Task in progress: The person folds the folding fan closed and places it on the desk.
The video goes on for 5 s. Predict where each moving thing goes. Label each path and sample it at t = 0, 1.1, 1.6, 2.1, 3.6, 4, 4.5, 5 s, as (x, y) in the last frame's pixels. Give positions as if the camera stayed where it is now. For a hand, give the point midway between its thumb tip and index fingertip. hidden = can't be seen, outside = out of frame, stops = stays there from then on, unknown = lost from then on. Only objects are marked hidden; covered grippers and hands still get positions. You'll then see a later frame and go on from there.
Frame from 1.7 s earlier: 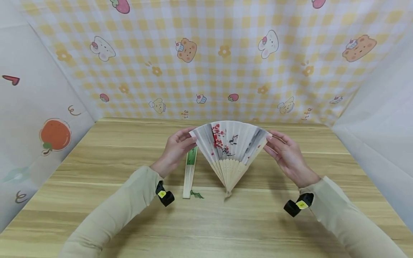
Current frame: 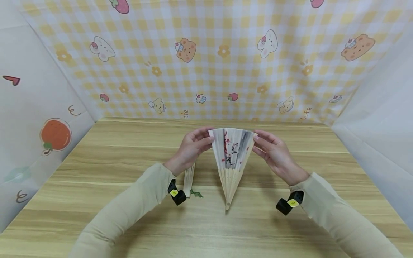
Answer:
folding fan with red blossom pattern: (230, 166) (228, 166) (229, 167) (229, 169) (225, 166) (223, 166) (222, 168) (221, 170)
left hand: (211, 134) (218, 134) (220, 134) stops
right hand: (253, 135) (246, 135) (245, 135) (244, 136) (238, 133) (237, 134) (234, 133) (230, 131)

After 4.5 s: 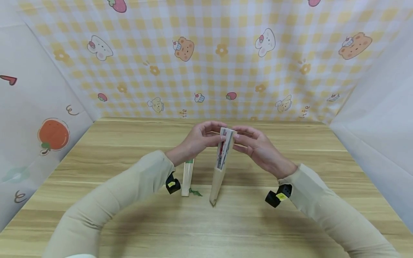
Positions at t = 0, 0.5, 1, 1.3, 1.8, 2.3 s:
left hand: (223, 132) (220, 132) (218, 133) (217, 134) (217, 140) (216, 141)
right hand: (232, 132) (228, 130) (224, 131) (223, 133) (221, 139) (221, 141)

